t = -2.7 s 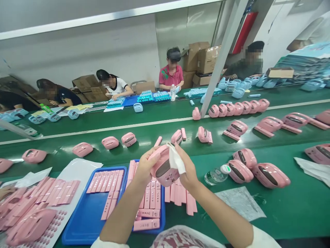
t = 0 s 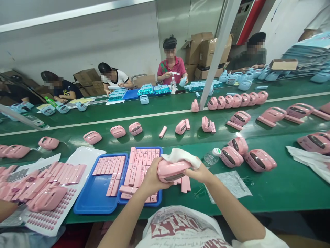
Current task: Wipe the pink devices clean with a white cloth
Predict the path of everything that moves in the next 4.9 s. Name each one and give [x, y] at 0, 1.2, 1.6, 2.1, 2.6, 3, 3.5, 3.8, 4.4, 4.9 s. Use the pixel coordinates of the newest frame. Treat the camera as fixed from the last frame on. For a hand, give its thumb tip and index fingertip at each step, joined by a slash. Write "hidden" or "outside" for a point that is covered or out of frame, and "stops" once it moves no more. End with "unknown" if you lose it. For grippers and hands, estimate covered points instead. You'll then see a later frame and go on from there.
white cloth: [181, 157] hidden hidden hidden [244, 157] [227, 155] [174, 183] [175, 178] [195, 169] [203, 171]
pink device with handle: [173, 170] [151, 125] [159, 129] stops
pink device with handle: [135, 128] [135, 128] [136, 124] [137, 128] [131, 142] [153, 181] [160, 179] [157, 175] [171, 192] [181, 170]
clear plastic bottle: [211, 158] [211, 158] [211, 158] [215, 161] [219, 165] [214, 163] stops
left hand: [173, 182]/[166, 159] [157, 133]/[149, 133] [145, 130]/[140, 126] [141, 126]/[139, 128] [137, 144]/[144, 137] [147, 167]/[152, 159] [151, 164]/[159, 159] [160, 167]/[162, 162] [155, 162]/[162, 158] [180, 174]/[173, 158]

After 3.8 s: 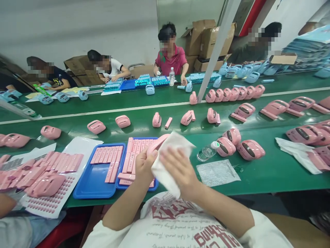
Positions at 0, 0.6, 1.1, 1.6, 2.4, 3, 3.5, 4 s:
white cloth: [172, 160] [191, 153] [198, 156] [172, 162] [185, 140] [163, 156] [163, 156] [249, 144]
pink device with handle: [156, 148] [168, 162] [176, 151] [176, 148] [165, 160] [167, 140] [153, 128] [146, 121]
left hand: [157, 151]/[160, 147] [152, 146]/[160, 143] [177, 158]/[170, 145] [172, 159]/[172, 147] [167, 169]/[156, 153] [158, 150]/[163, 148] unknown
right hand: [172, 171]/[165, 152] [185, 162]/[177, 148] [187, 153]/[189, 142] [173, 157]/[175, 163] [187, 134]/[182, 136] [161, 167]/[152, 159] [162, 166]/[156, 156] [249, 142]/[253, 141]

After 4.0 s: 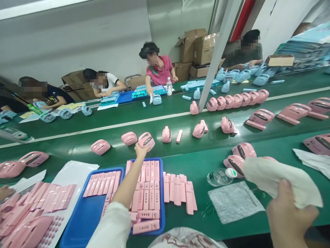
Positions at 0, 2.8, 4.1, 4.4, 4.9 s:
white cloth: [281, 180] [312, 191] [208, 191] [205, 196] [201, 203]
pink device with handle: [146, 142] [156, 143] stops
pink device with handle: [129, 138] [130, 146] [178, 221] [187, 240] [184, 245]
clear plastic bottle: [221, 177] [262, 203] [257, 202] stops
left hand: [151, 147]/[142, 142] [129, 140]/[129, 142] [172, 227]/[161, 225] [182, 236]/[177, 240] [183, 221]/[172, 229]
right hand: [282, 179]/[285, 174] [298, 186]/[295, 174] [220, 197]/[197, 179] outside/[170, 220] outside/[177, 221]

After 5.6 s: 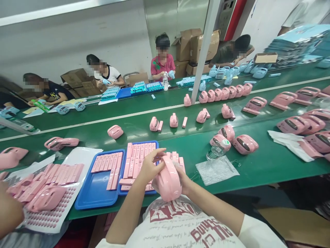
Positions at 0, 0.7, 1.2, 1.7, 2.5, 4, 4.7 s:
white cloth: [179, 166] [182, 154] [186, 148] [169, 158] [174, 144] [207, 171] [205, 172]
pink device with handle: [168, 178] [165, 163] [164, 165] [167, 167] [162, 153] [137, 123] [143, 125]
left hand: [164, 161]/[165, 151] [170, 172]/[159, 152] [168, 178]/[159, 151] [168, 177]/[165, 152] [160, 153]/[164, 148] [141, 128]/[136, 126] [171, 161]/[170, 157]
right hand: [172, 165]/[160, 169] [179, 156]/[173, 146] [193, 144]/[181, 145] [166, 155]/[171, 160] [175, 151]/[166, 143] [208, 160]/[206, 163] [206, 161]/[204, 163]

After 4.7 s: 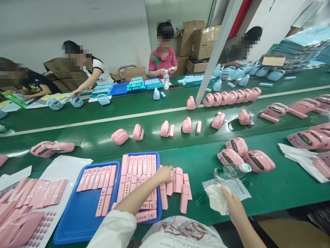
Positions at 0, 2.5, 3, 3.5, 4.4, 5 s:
white cloth: [218, 198] hidden [264, 163] [201, 171] [190, 193] [216, 185]
pink device with handle: [120, 136] outside outside outside [176, 223] [203, 199]
clear plastic bottle: [231, 172] hidden [233, 164] stops
pink rectangular stick: [170, 184] [158, 130] stops
left hand: [175, 178]/[174, 172] [146, 205]/[135, 207] [154, 202]/[142, 200] [159, 212]/[148, 204] [172, 186]/[162, 182] [198, 168]/[188, 162]

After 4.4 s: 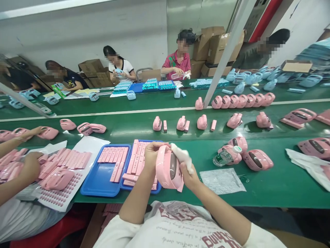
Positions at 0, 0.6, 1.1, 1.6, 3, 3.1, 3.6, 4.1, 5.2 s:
white cloth: [182, 156] [204, 157] [216, 151] [200, 166] [215, 158] [213, 156] [202, 162] [216, 157] [214, 167]
pink device with handle: [169, 167] [192, 160] [202, 153] hidden [201, 160] [202, 159] [204, 173] [198, 177] hidden
left hand: [170, 148]/[163, 146] [190, 139]/[184, 137] [195, 153]/[190, 149] unknown
right hand: [180, 169]/[175, 152] [200, 154]/[186, 151] [215, 152]/[205, 143] [201, 180]/[195, 170] [221, 157]/[211, 154] [215, 160]/[204, 155] [202, 167]/[198, 168] [218, 147]/[214, 150] [216, 159]/[216, 161]

